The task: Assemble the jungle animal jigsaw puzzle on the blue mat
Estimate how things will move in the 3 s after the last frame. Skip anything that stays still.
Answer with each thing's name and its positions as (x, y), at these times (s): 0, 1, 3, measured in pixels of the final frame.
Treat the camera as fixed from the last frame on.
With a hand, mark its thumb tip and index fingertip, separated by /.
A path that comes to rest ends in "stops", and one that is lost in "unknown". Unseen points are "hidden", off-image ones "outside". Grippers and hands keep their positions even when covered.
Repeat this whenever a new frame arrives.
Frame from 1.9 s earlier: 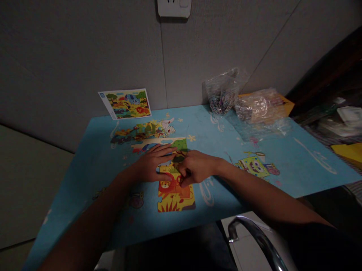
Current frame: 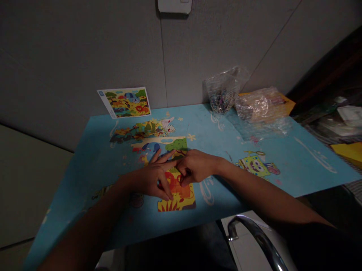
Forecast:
left hand: (168, 200)/(174, 197) (161, 152)/(163, 153) outside/(152, 270)
right hand: (184, 185)/(189, 178) (169, 195)/(169, 183) (246, 245)/(219, 239)

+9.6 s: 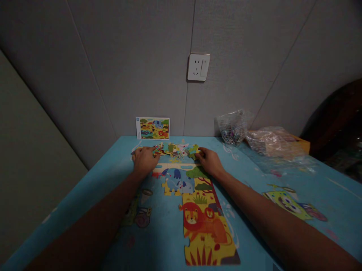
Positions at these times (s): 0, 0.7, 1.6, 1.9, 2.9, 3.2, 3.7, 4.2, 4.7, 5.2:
left hand: (157, 154)/(154, 147) (154, 150)/(148, 144) (160, 156)/(156, 148) (164, 156)/(161, 145) (164, 156)/(165, 151) (159, 158)/(165, 149) (159, 159)/(164, 148) (160, 158)/(165, 151) (157, 156)/(163, 148) (157, 158)/(163, 148)
right hand: (197, 155)/(195, 149) (193, 156)/(192, 151) (187, 166)/(185, 162) (185, 156)/(185, 153) (182, 154)/(179, 150) (182, 155)/(180, 152) (178, 156)/(177, 152) (173, 160)/(170, 155) (176, 156)/(176, 154) (178, 155)/(179, 153)

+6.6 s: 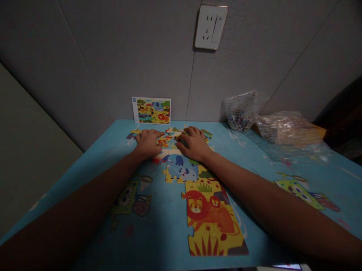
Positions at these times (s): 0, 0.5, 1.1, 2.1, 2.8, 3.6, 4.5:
orange tiger puzzle piece: (163, 142) (167, 141) (171, 142) (173, 146) (169, 150) (156, 172) (159, 172)
left hand: (160, 143)/(165, 134) (163, 140)/(171, 130) (167, 134)/(171, 130) (165, 148)/(162, 149) (166, 143)/(167, 143) (158, 148)/(151, 152) (157, 186)/(164, 166)
right hand: (177, 144)/(177, 140) (176, 143)/(175, 140) (177, 138)/(176, 141) (177, 140)/(180, 145) (176, 141)/(179, 148) stops

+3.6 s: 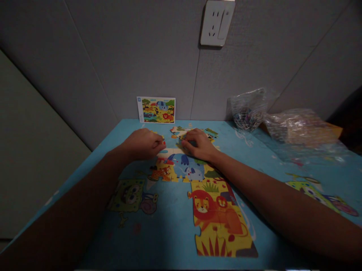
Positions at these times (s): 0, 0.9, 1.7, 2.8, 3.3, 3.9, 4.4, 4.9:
orange tiger puzzle piece: (161, 171) (165, 171) (166, 170) (164, 168) (178, 135) (178, 139) (182, 134) (182, 135)
left hand: (164, 147)/(157, 151) (163, 185)/(169, 165) (166, 186)/(167, 165) (167, 180)/(168, 160) (149, 135)/(144, 125) (158, 143)/(153, 138) (159, 146)/(157, 136) (160, 150)/(156, 133)
right hand: (182, 143)/(185, 148) (181, 143)/(185, 148) (181, 144)/(185, 149) (182, 143)/(185, 148) (183, 136)/(187, 143) (183, 137)/(187, 144) (189, 132)/(190, 137) (190, 133)/(190, 135)

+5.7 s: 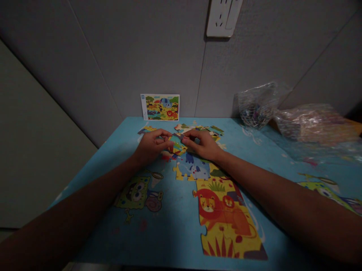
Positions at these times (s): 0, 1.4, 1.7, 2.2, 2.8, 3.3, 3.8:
multicolored puzzle piece: (176, 145) (168, 134) (157, 136) stops
yellow puzzle piece: hidden (183, 136) (184, 137) (171, 147) (169, 166) (184, 186) (186, 189)
left hand: (175, 143)/(170, 138) (164, 134)/(160, 128) (155, 133)/(149, 123) (169, 145)/(173, 139) (169, 179)/(175, 160) (183, 202)/(190, 178) (177, 206)/(188, 176)
right hand: (182, 140)/(181, 143) (192, 132)/(187, 129) (192, 131)/(188, 131) (185, 139)/(186, 140) (187, 139)/(186, 141) stops

